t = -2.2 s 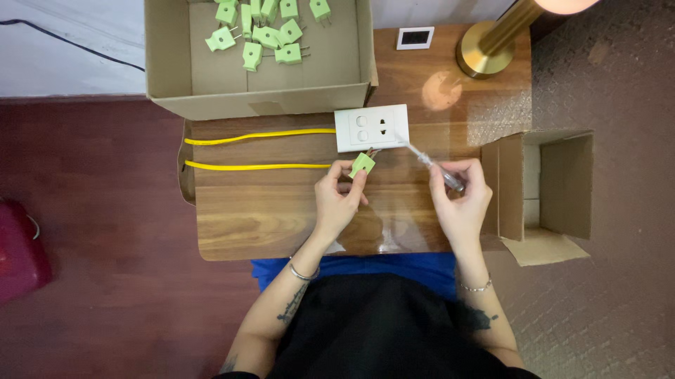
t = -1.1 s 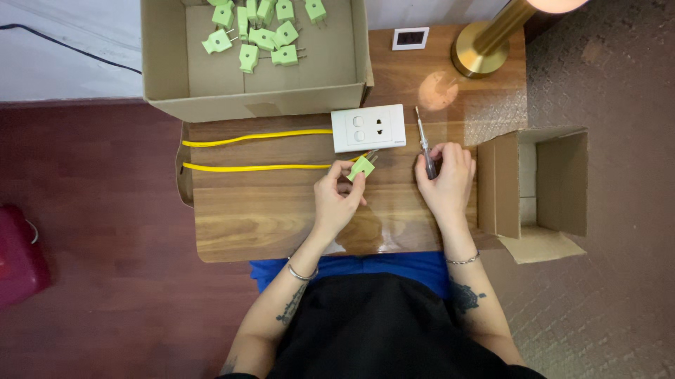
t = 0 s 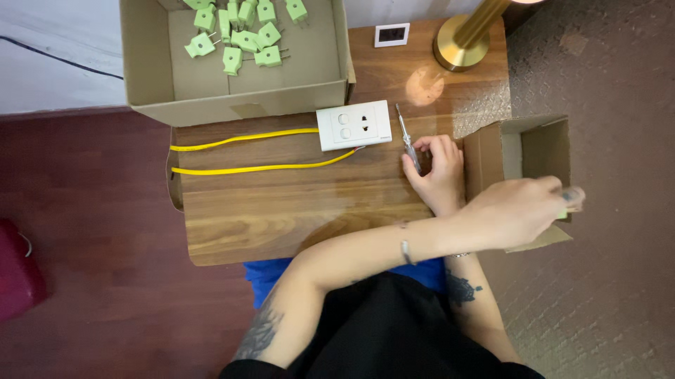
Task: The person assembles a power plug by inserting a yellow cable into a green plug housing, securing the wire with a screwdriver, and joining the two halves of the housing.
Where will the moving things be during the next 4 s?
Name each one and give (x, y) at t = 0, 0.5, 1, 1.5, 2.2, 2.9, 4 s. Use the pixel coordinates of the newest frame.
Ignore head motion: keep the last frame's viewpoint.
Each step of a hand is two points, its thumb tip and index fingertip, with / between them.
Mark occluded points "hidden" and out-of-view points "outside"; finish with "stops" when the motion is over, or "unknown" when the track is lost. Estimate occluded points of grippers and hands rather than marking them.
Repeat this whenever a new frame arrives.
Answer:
clear tester screwdriver: (407, 140) (409, 142) (410, 144) (406, 141) (415, 142) (422, 137) (425, 137)
left hand: (549, 216)/(569, 207) (524, 227)/(535, 231) (537, 227)/(535, 230) (484, 206)/(485, 203) (420, 163)/(415, 162) (433, 155)/(433, 155) (434, 153)/(436, 152)
right hand: (408, 157)/(416, 149) (412, 155)/(416, 149) (413, 153)/(417, 148) (413, 153)/(419, 142) (422, 167)/(428, 162) (440, 162)/(442, 148) (448, 160)/(430, 163)

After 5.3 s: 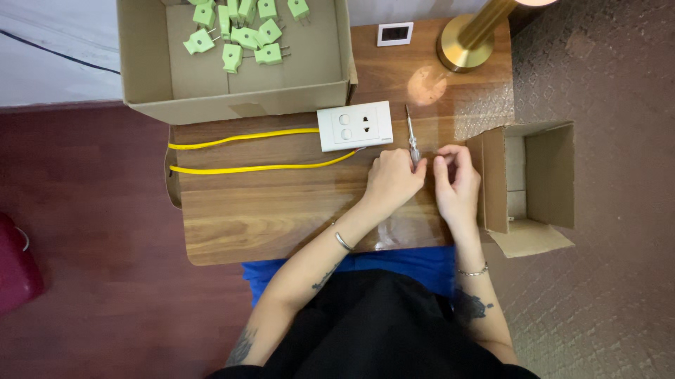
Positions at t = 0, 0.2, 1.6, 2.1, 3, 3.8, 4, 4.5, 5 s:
clear tester screwdriver: (412, 140) (413, 141) (412, 143) (412, 143) (412, 143) (412, 144) (416, 148) (437, 153) (393, 162)
green plug body: (269, 31) (269, 31) (276, 19) (350, 185) (360, 175) stops
left hand: (424, 160)/(410, 175) (417, 166)/(400, 182) (287, 17)/(275, 13) (356, 195)/(356, 176) (363, 184)/(359, 167) (365, 184)/(359, 168) stops
right hand: (440, 158)/(440, 153) (426, 155)/(425, 151) (425, 153)/(422, 152) (421, 154)/(419, 151) (418, 154)/(417, 149) (408, 159)/(422, 159) (415, 158)/(427, 159) (437, 154)/(450, 153) (380, 160)/(389, 159)

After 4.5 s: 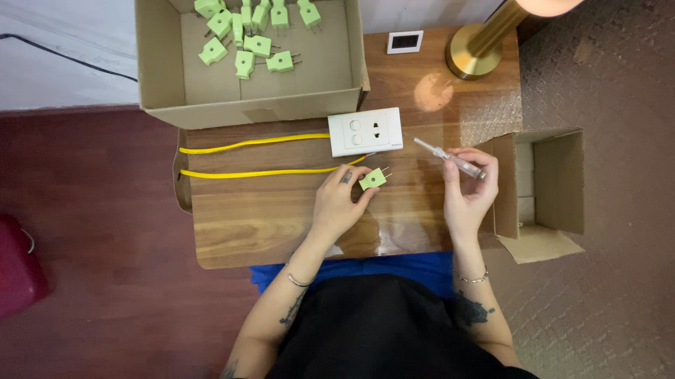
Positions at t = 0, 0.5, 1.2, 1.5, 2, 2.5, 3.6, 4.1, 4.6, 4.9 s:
clear tester screwdriver: (449, 158) (406, 167) (391, 164) (387, 166) (383, 165) (386, 174) (383, 172) (384, 177) stops
right hand: (449, 159)/(462, 158) (394, 165)/(403, 163) (374, 165)/(389, 162) (372, 167)/(384, 165) (372, 170)/(376, 168) (375, 187)/(380, 160) (385, 174)/(369, 170) (369, 186)/(377, 173) (367, 195)/(374, 166) (368, 187)/(374, 175)

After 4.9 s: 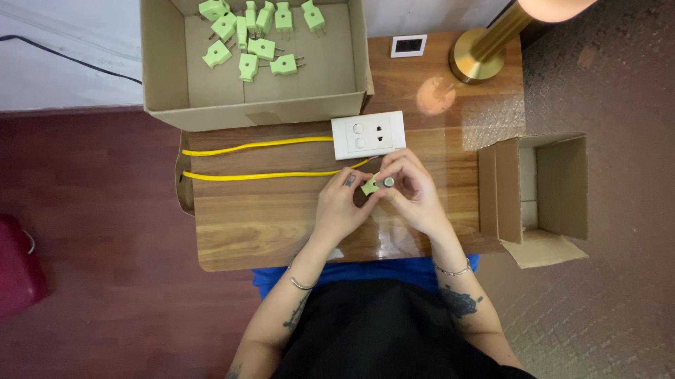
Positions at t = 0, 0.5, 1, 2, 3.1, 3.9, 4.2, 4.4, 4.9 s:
clear tester screwdriver: (385, 183) (384, 176) (386, 183) (387, 181) (390, 177) (450, 162) (440, 144) (432, 143) (433, 141)
right hand: (373, 191)/(378, 179) (396, 176)/(371, 165) (368, 191)/(383, 178) (372, 189)/(381, 175) (379, 180)/(384, 168) (455, 160)/(464, 157) (446, 155)/(455, 155) (436, 160)/(443, 155) (428, 165)/(429, 162)

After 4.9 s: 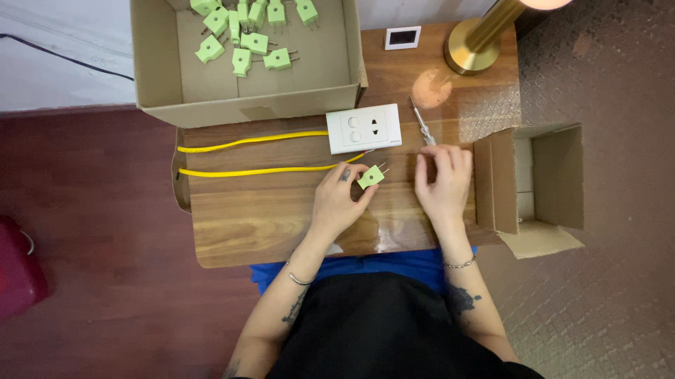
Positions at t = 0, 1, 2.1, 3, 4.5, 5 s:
green plug cover: hidden hidden hidden hidden (377, 181) (381, 165)
left hand: (374, 188)/(366, 173) (369, 186)/(364, 169) (369, 198)/(368, 181) stops
right hand: (422, 157)/(423, 154) (397, 165)/(394, 161) (375, 193)/(378, 176) (374, 197)/(378, 179) (378, 192)/(380, 174) (389, 174)/(387, 158)

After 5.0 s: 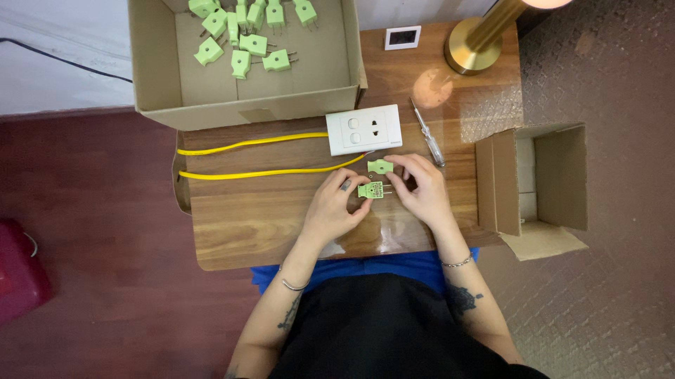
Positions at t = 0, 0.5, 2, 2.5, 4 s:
right hand: (389, 175)/(387, 159) (390, 173)/(382, 165) (397, 171)/(392, 168) (398, 172)/(392, 168) (390, 184)/(389, 184)

